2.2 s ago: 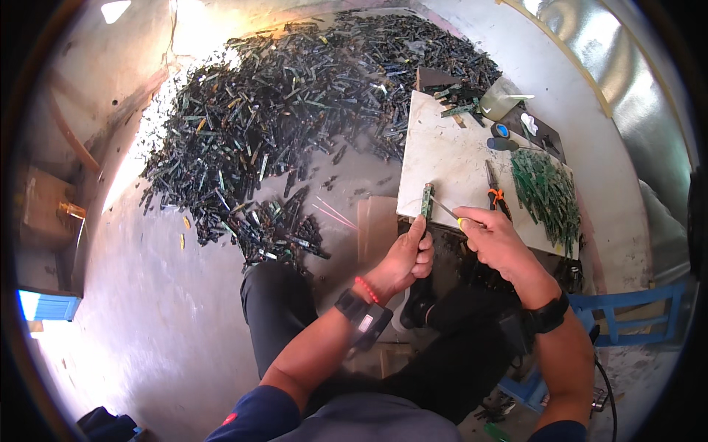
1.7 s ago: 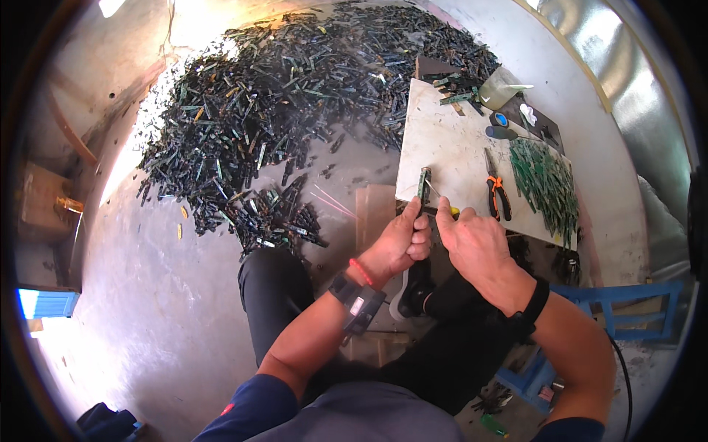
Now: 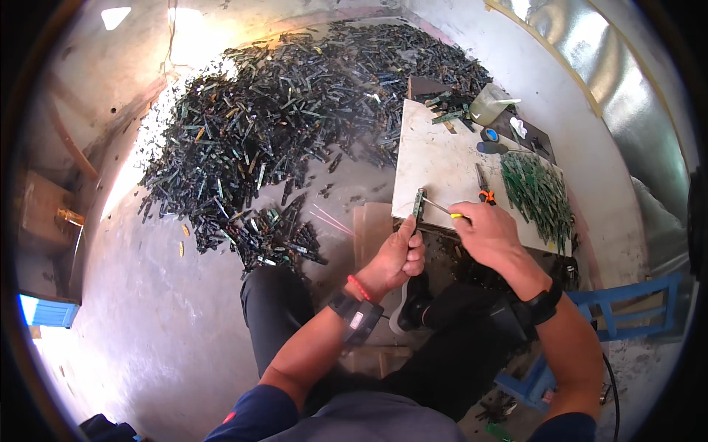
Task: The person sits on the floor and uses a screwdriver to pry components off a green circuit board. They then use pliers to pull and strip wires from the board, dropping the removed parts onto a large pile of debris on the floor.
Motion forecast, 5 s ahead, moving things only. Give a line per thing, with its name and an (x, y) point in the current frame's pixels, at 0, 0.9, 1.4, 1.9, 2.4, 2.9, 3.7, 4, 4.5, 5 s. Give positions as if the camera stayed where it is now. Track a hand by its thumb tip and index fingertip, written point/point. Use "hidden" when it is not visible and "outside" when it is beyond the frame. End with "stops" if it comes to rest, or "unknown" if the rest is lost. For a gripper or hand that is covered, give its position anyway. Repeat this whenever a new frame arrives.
narrow green circuit board: (418, 206) (414, 208) (419, 218) (422, 218) (418, 218) (430, 227) (435, 227) (434, 228) (436, 228) (430, 220)
yellow-handled screwdriver: (454, 215) (451, 229) (459, 228) (463, 223) (458, 216) (465, 215) (464, 209) (471, 219) (478, 226) (468, 225)
left hand: (409, 216)/(410, 244) (405, 221)/(401, 249) (405, 225)/(398, 253) (410, 227)/(405, 255) (409, 228)/(402, 258) (420, 235)/(414, 264) stops
right hand: (460, 223)/(456, 212) (456, 231)/(448, 222) (461, 239)/(458, 232) (466, 229)/(463, 229) (468, 224)/(461, 219) (472, 217)/(475, 222) (476, 209)/(472, 212) (480, 221)/(475, 220) (484, 228)/(480, 229) (475, 234)/(471, 228)

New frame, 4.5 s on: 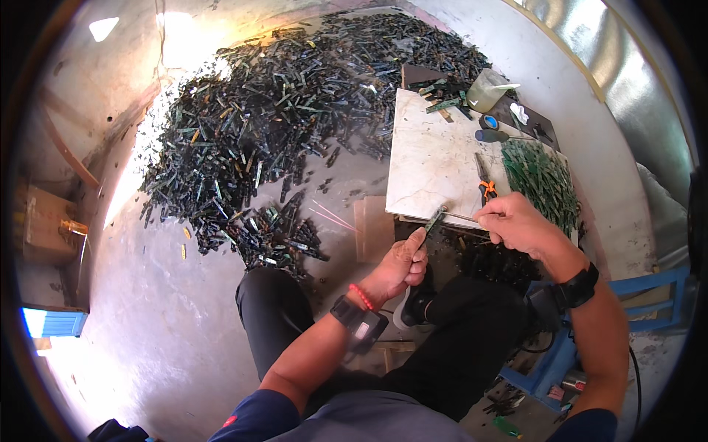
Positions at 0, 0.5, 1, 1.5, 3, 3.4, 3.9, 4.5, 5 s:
narrow green circuit board: (434, 222) (427, 214) (426, 220) (415, 230) (380, 337) (377, 327) (376, 325) (380, 326) (380, 320)
yellow-handled screwdriver: (476, 220) (463, 220) (491, 221) (462, 179) (418, 173) stops
left hand: (419, 228)/(412, 258) (415, 226)/(407, 257) (408, 229)/(399, 257) (396, 238)/(387, 269) (378, 314)/(389, 343) (375, 311)/(383, 325) (382, 335)/(368, 299) (366, 307)/(374, 330) (374, 309)/(379, 326)
right hand: (484, 220)/(480, 221) (474, 227)/(470, 221) (499, 220)/(492, 209) (464, 190)/(468, 175) (394, 316)/(380, 314) (394, 334)/(392, 310) (386, 351)/(387, 333) (394, 340)/(388, 328) (399, 331)/(391, 321)

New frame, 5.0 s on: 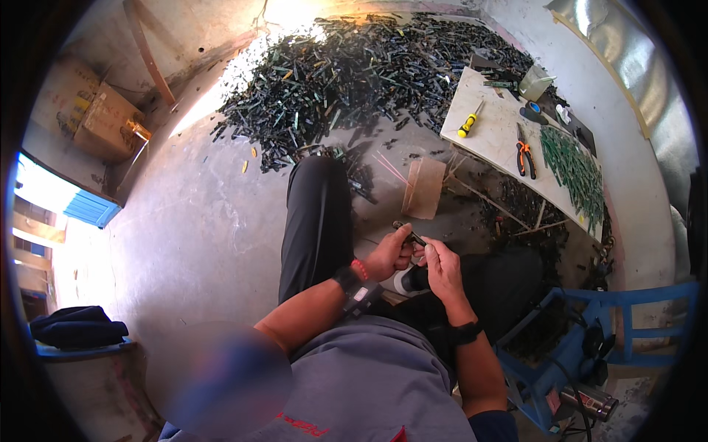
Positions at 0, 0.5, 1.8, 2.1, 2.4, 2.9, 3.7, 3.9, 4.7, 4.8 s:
narrow green circuit board: (413, 235) (417, 231) (418, 235) (414, 234) (414, 234) (412, 235) (425, 244) stops
left hand: (410, 226)/(410, 244) (411, 224)/(422, 245) (419, 230)/(421, 248) (419, 233)/(418, 248) (420, 233)/(413, 250) (419, 239)/(415, 254) (431, 257)/(425, 269) (430, 256)/(425, 268) stops
right hand: (428, 247)/(423, 238) (438, 242)/(429, 235) (434, 243)/(425, 253) (429, 245)/(422, 257) (430, 245)/(427, 259) (433, 245)/(427, 255) (434, 241)/(427, 249) (435, 240)/(429, 246) (435, 240)/(437, 243) (433, 240)/(434, 242)

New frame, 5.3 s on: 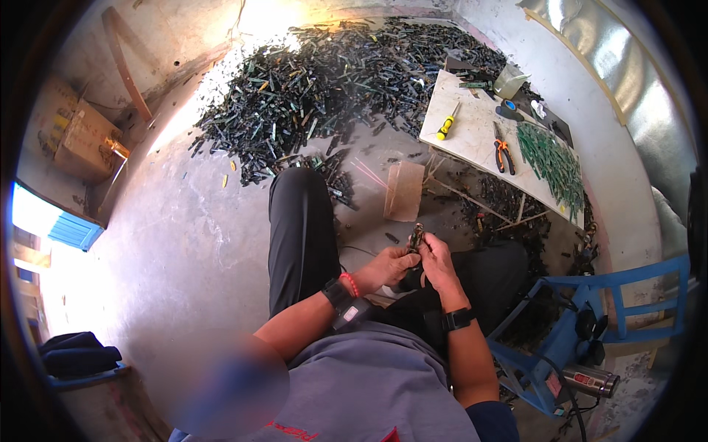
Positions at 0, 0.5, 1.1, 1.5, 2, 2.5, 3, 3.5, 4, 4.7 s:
narrow green circuit board: (414, 242) (416, 242) (414, 240) (408, 229) (395, 224) (395, 223) (393, 224) (393, 226) (394, 229) (393, 233)
orange and black long-nose pliers: (501, 146) (501, 146) (501, 146) (500, 144) (509, 146) (472, 202) (427, 239) (423, 241) (419, 243) (414, 247)
left hand: (418, 256)/(414, 267) (414, 248)/(404, 265) (413, 242)/(404, 262) (411, 242)/(398, 261) (401, 235)/(390, 256) (402, 233)/(395, 256) (401, 233)/(395, 253) (401, 239)/(390, 253) (403, 241)/(388, 253) (402, 245)/(388, 256)
right hand: (418, 241)/(413, 242) (420, 243)/(422, 245) (430, 233)/(421, 235) (494, 168)/(508, 164) (513, 154)/(508, 165) (478, 231)/(462, 206) (430, 262)/(432, 242) (427, 265)/(435, 242) (423, 267)/(432, 246) (415, 267)/(426, 258)

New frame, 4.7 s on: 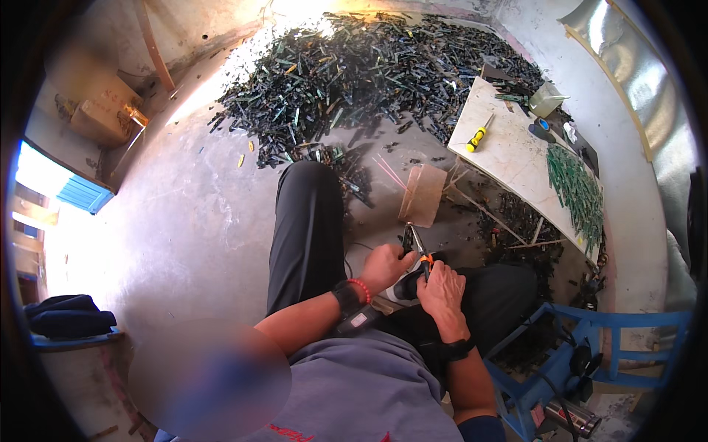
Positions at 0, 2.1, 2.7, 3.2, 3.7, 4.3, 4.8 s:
orange and black long-nose pliers: (426, 259) (433, 258) (432, 258) (431, 258) (426, 260) (439, 251) (440, 254)
right hand: (424, 278)/(436, 271) (433, 276)/(442, 266) (431, 276)/(443, 264) (431, 276)/(441, 265) (425, 280)/(435, 271) (452, 262)/(453, 251) (440, 276)/(433, 272)

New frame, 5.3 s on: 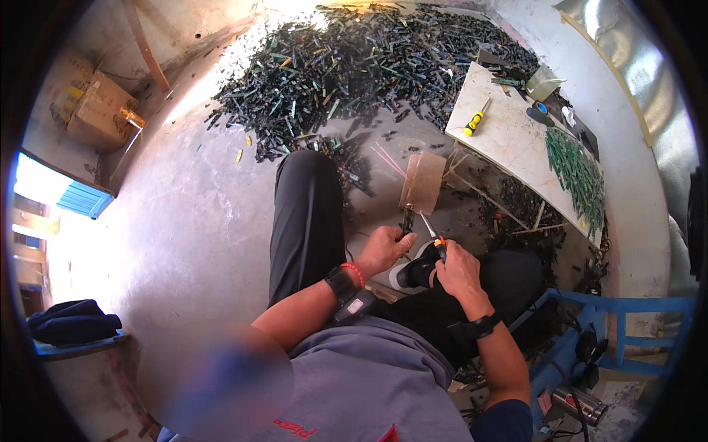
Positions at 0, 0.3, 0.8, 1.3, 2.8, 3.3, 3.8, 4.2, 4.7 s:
orange and black long-nose pliers: (439, 242) (433, 241) (434, 241) (433, 242) (429, 246) (426, 247) (420, 247) (422, 246) (448, 232)
right hand: (440, 261)/(447, 248) (432, 262)/(443, 249) (433, 262)/(446, 250) (435, 260)/(444, 249) (428, 266)/(436, 260) (427, 265)/(436, 259) (421, 267)/(429, 260) (422, 267)/(420, 265) (438, 250)/(434, 246)

